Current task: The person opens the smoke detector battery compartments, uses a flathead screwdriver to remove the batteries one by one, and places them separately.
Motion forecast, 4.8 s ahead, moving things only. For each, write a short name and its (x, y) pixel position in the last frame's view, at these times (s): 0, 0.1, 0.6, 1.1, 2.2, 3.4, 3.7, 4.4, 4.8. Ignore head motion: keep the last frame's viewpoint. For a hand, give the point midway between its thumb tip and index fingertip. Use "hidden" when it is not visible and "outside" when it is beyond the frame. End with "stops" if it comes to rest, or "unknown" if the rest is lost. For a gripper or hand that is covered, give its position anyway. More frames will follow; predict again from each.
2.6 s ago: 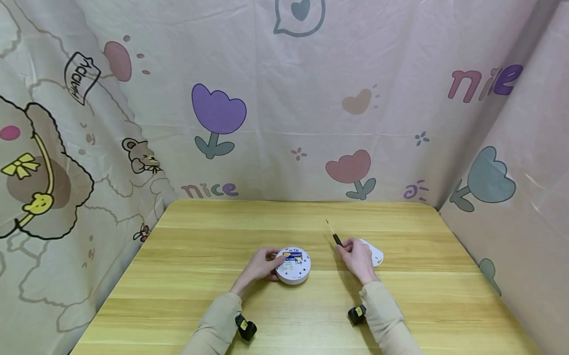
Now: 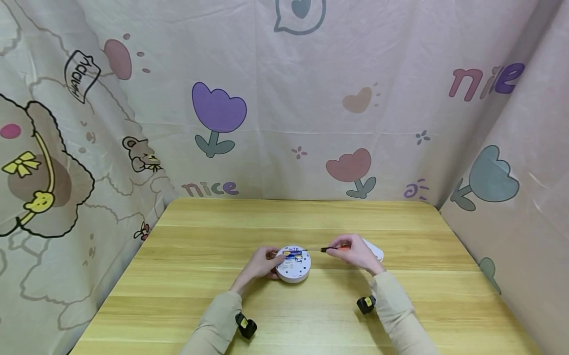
flathead screwdriver: (324, 249) (324, 250) (321, 251) (317, 249) (311, 250) (317, 248) (318, 249) stops
right hand: (324, 253) (323, 254) (319, 255) (315, 253) (308, 252) (317, 251) (317, 252) stops

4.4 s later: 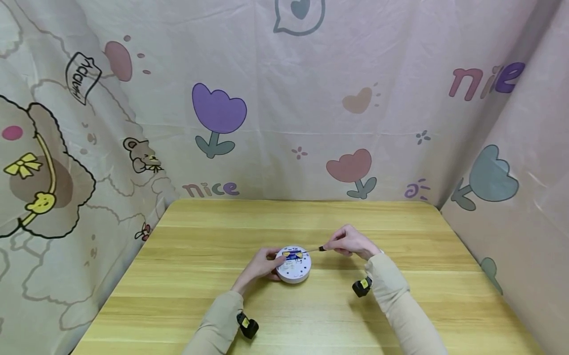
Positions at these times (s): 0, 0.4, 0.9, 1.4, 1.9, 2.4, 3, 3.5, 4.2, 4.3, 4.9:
flathead screwdriver: (322, 248) (323, 249) (324, 249) (325, 251) (327, 253) (329, 255) (330, 253) (331, 250) stops
right hand: (323, 252) (322, 252) (323, 252) (325, 255) (327, 256) (329, 257) (330, 258) stops

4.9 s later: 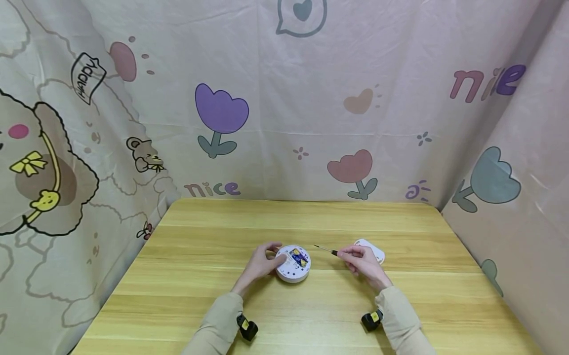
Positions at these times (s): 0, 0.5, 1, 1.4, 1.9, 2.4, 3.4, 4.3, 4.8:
blue and gold battery: (300, 255) (301, 258) (303, 261) (302, 263) (301, 265) (298, 267) (298, 265) stops

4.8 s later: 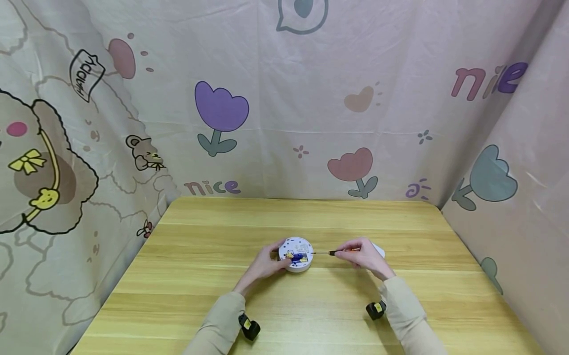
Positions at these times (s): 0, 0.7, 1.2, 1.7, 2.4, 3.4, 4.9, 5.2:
flathead screwdriver: (333, 252) (329, 250) (325, 250) (321, 250) (315, 253) (317, 251) (326, 252) (327, 252)
right hand: (332, 255) (326, 253) (323, 252) (318, 254) (313, 253) (315, 252) (325, 254) (327, 255)

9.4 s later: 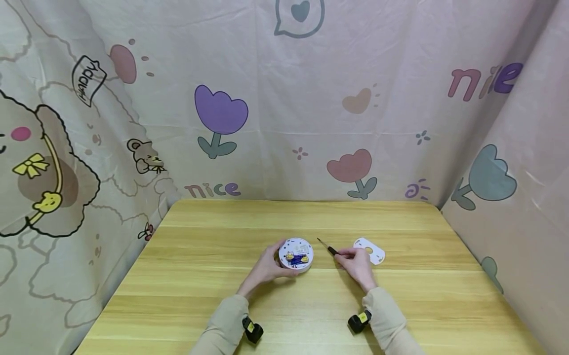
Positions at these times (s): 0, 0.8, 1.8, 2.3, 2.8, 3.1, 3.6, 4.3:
right hand: (332, 258) (329, 262) (328, 254) (308, 263) (301, 267) stops

